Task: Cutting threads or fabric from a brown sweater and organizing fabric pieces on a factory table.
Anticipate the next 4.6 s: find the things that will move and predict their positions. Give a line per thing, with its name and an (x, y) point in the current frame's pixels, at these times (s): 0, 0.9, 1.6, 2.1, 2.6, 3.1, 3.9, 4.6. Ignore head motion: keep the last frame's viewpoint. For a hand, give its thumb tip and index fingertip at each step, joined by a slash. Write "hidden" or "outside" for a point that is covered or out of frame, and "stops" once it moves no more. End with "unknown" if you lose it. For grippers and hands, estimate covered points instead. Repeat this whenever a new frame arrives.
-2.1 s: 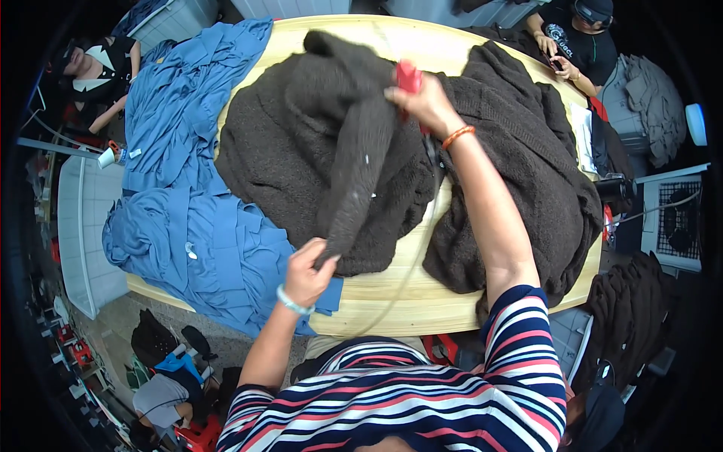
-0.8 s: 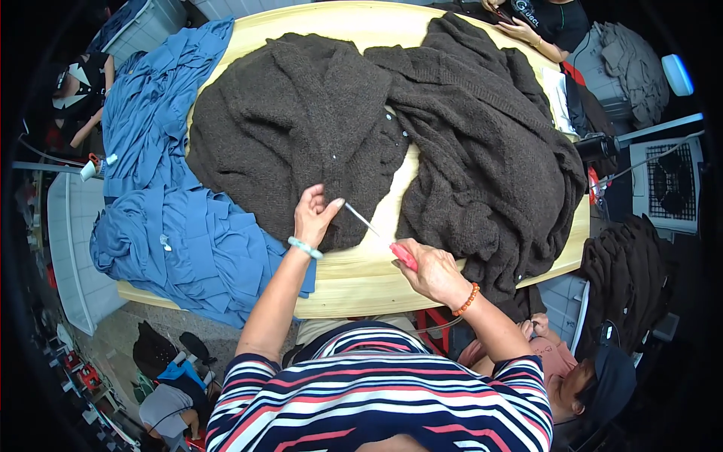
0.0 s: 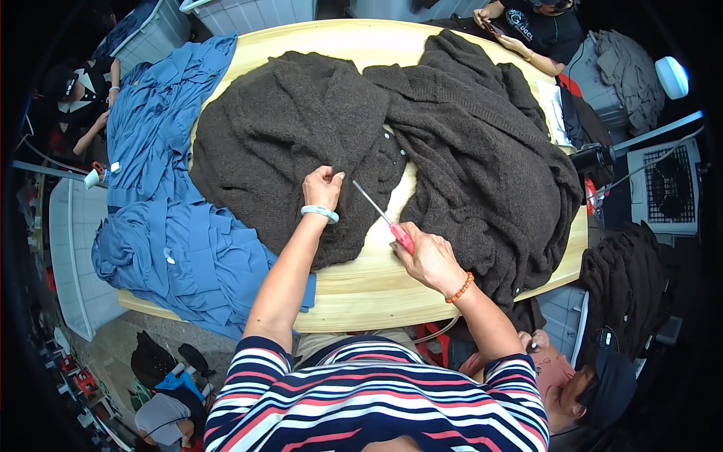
red-handled air blow gun: (398, 232) (377, 241) (384, 227) (378, 272) (417, 236) (423, 241) (411, 227) (428, 210)
dark brown buttoned sweater: (303, 136) (312, 138) (307, 140) (303, 144) (302, 149) (289, 144) (274, 137) (277, 134)
left hand: (345, 175)/(334, 171) (332, 186)/(333, 186) (332, 187)/(331, 189) (326, 235)/(322, 234) (236, 198)/(236, 206) (333, 211)/(336, 187) (281, 212)/(240, 182) (233, 164)/(229, 157)
right hand: (398, 246)/(402, 233) (381, 253)/(388, 242) (385, 243)/(392, 237) (386, 286)/(392, 275) (413, 251)/(420, 240) (421, 253)/(427, 244) (410, 241)/(413, 228) (423, 222)/(427, 212)

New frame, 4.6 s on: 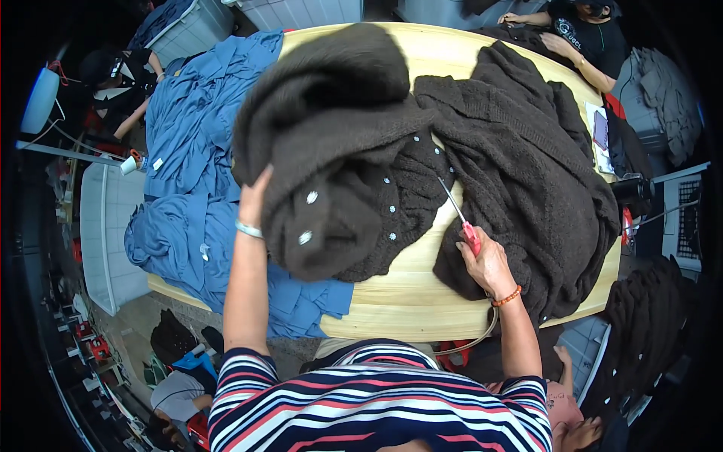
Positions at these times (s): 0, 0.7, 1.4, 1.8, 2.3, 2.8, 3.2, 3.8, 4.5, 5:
red-handled air blow gun: (469, 233) (451, 237) (410, 233) (406, 222) (397, 223) (385, 229) (410, 243) (392, 246) (386, 271) (394, 268)
dark brown buttoned sweater: (322, 141) (335, 157) (334, 155) (334, 155) (336, 155) (332, 154) (334, 156) (331, 159) (330, 159) (336, 161)
left hand: (275, 170)/(271, 161) (275, 136)/(261, 125) (355, 181)/(351, 177) (358, 185)/(347, 180) (355, 190)/(348, 185) (356, 191)/(344, 187) (353, 213)/(352, 201) (349, 212)/(338, 211) (328, 222)/(328, 216) (331, 240)/(321, 226)
right hand: (463, 244)/(468, 234) (449, 251)/(454, 241) (415, 247)/(421, 238) (409, 238)/(417, 229) (400, 244)/(409, 235) (394, 242)/(403, 234) (414, 258)/(421, 249) (397, 265)/(404, 253) (397, 283)/(404, 272) (402, 283)/(407, 269)

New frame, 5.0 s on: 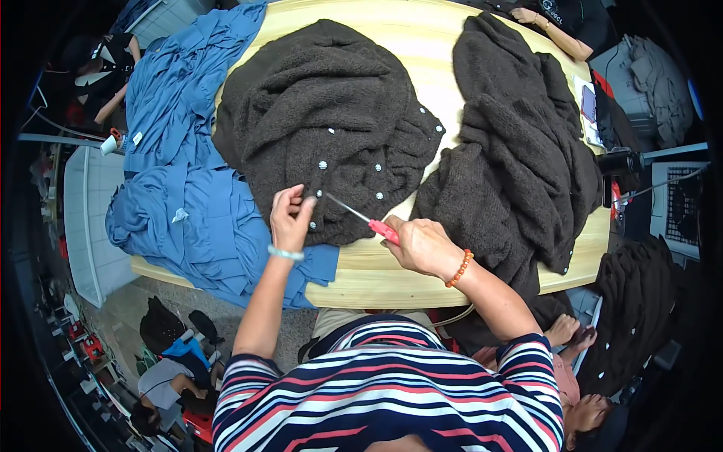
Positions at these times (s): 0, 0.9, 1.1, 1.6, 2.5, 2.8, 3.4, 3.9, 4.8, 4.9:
red-handled air blow gun: (380, 228) (379, 254) (376, 262) (394, 214) (371, 241) (398, 243) (455, 247) (497, 250) (421, 232) (423, 227)
dark brown buttoned sweater: (316, 122) (314, 122) (314, 121) (313, 120) (307, 116) (361, 104) (521, 137) (514, 141) stops
dark brown buttoned sweater: (380, 179) (380, 179) (380, 179) (380, 179) (380, 179) (380, 179) (380, 179) (322, 133) (317, 132) (316, 133)
left hand: (313, 204)/(302, 190) (314, 215)/(312, 213) (314, 217)/(314, 211) (330, 159)/(328, 152) (253, 159)/(244, 150) (421, 138)/(427, 116) (500, 232)/(509, 207) (373, 218)/(375, 203) (381, 208)/(384, 183) (379, 200)/(381, 178)
right hand: (389, 243)/(394, 229) (392, 264)/(398, 254) (388, 271)/(395, 261) (398, 231)/(404, 219) (383, 250)/(388, 238) (382, 222)/(384, 211) (574, 224)/(574, 228) (493, 264)/(501, 239) (422, 246)/(428, 237) (423, 243)/(428, 233)

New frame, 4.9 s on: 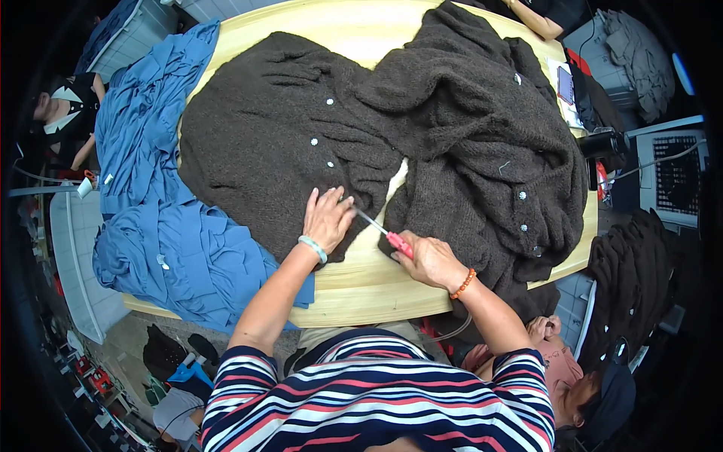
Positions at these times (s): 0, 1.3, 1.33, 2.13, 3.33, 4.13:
red-handled air blow gun: (395, 240) (392, 227) (389, 227) (360, 199) (395, 232) (412, 239)
dark brown buttoned sweater: (277, 155) (274, 154) (274, 154) (273, 150) (270, 163) (254, 179)
left hand: (351, 214)/(350, 191) (343, 197)/(337, 168) (339, 192)/(333, 165) (316, 148)/(312, 145) (198, 230)/(198, 240) (240, 212)/(226, 198)
right hand: (396, 257)/(402, 245) (393, 242)/(399, 232) (392, 241)/(398, 231) (369, 210)/(379, 206) (397, 247)/(403, 237) (413, 253)/(420, 244)

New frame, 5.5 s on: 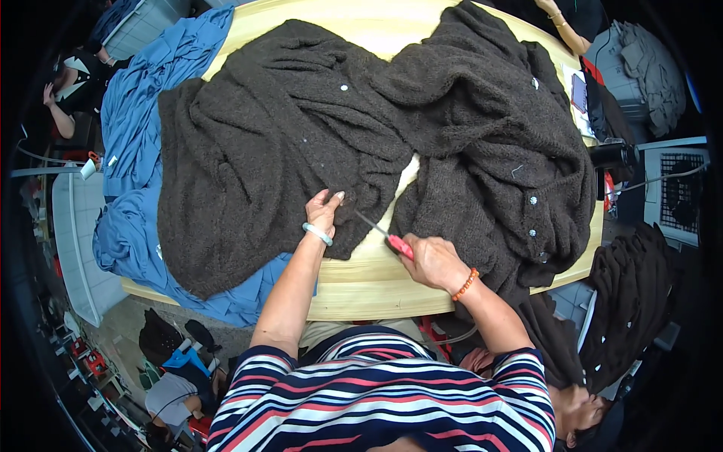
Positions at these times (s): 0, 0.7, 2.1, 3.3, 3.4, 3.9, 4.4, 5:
red-handled air blow gun: (396, 243) (392, 229) (346, 168) (387, 236) (388, 236) (364, 255) (320, 222) (581, 223)
dark brown buttoned sweater: (269, 169) (265, 169) (262, 164) (256, 169) (252, 169) (239, 167) (297, 167) (524, 190)
left hand: (342, 193)/(338, 186) (328, 159)/(313, 159) (316, 150)/(314, 146) (332, 184)/(327, 193) (322, 193)/(314, 206) (195, 250)/(183, 250) (425, 271)/(425, 259) (431, 214)/(433, 185)
right hand: (403, 255)/(410, 247) (397, 240)/(402, 232) (354, 184)/(364, 179) (391, 253)/(393, 241) (389, 250)/(390, 237) (371, 269)/(371, 254) (368, 219)/(382, 217) (569, 226)/(587, 208)

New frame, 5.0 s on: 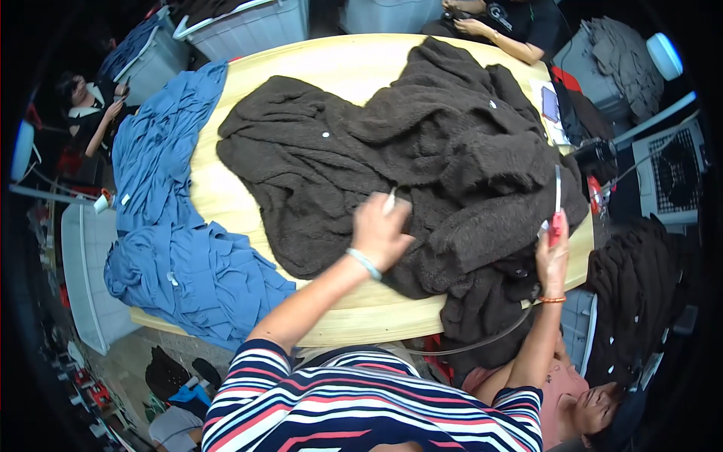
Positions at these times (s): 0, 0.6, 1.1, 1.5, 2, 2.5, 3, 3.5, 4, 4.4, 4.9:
red-handled air blow gun: (557, 224) (421, 254) (377, 243) (387, 249) (391, 250) (391, 247) (355, 213) (412, 269) (414, 254) (415, 256) (454, 251)
dark brown buttoned sweater: (305, 169) (291, 180) (284, 183) (284, 183) (284, 183) (284, 183) (284, 183) (288, 181) (261, 190) (265, 182) (296, 183)
left hand: (406, 239)/(403, 211) (333, 250)/(329, 231) (361, 237)/(363, 210) (366, 241)/(364, 211) (366, 240)/(365, 208) (350, 218)/(342, 186) (351, 223)/(349, 192) (354, 238)/(350, 214) (151, 247)/(148, 246) (243, 233)/(217, 238) (383, 250)/(396, 228)
right hand: (545, 230)/(561, 209) (422, 270)/(423, 241) (380, 254)/(384, 243) (390, 261)/(399, 256) (393, 264)/(403, 260) (393, 262)/(401, 255) (361, 228)/(372, 227) (411, 281)/(418, 273) (411, 266)/(417, 258) (411, 268)/(416, 260) (439, 260)/(439, 253)

